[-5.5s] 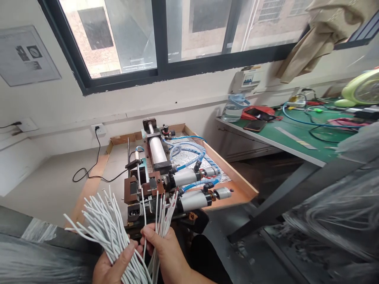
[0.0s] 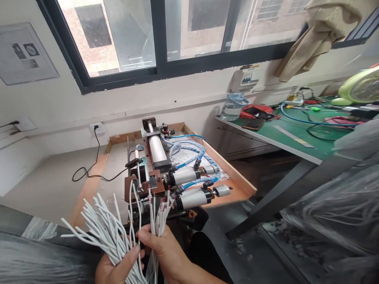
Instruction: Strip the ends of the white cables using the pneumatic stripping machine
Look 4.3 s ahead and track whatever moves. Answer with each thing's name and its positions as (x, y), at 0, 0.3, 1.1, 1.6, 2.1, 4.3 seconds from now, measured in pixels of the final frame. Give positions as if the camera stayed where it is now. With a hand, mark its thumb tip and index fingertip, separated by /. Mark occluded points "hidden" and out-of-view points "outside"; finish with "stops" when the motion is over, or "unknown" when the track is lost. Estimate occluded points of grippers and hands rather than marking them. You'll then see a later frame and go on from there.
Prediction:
large bundle of white cables: hidden (109, 238) (109, 239) (108, 232) (101, 236) (105, 224)
bunch of stripped white cables: (158, 223) (167, 225) (154, 236) (164, 216) (165, 220) (168, 212)
right hand: (143, 231)/(143, 235) (148, 230)/(148, 238) (138, 255)/(140, 258) (147, 225)/(149, 231) (148, 233)/(147, 241) (150, 220)/(153, 230)

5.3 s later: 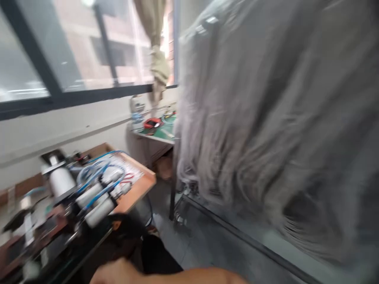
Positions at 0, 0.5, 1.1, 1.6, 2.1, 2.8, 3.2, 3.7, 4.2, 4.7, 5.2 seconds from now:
single white cable: hidden hidden outside outside (49, 260) (44, 261) outside outside hidden hidden hidden
single white cable: hidden hidden hidden hidden hidden hidden hidden hidden outside outside (45, 263)

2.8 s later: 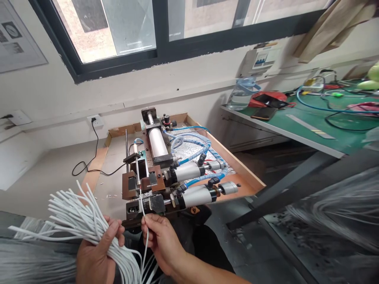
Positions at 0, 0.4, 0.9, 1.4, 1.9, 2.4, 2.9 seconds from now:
large bundle of white cables: (90, 224) (96, 233) (96, 265) outside (93, 272) (105, 238) (104, 235)
single white cable: (143, 209) (139, 238) outside hidden hidden hidden hidden
single white cable: hidden hidden hidden outside (144, 235) (145, 213) (144, 208)
left hand: (120, 224)/(110, 222) (124, 235)/(118, 230) (120, 264)/(114, 255) outside (119, 273)/(114, 266) (131, 243)/(124, 239) (132, 241)/(125, 237)
right hand: (145, 217)/(144, 225) (145, 248)/(144, 261) outside/(168, 269) outside (139, 249)/(135, 248) (144, 222)/(142, 228) (145, 216)/(143, 223)

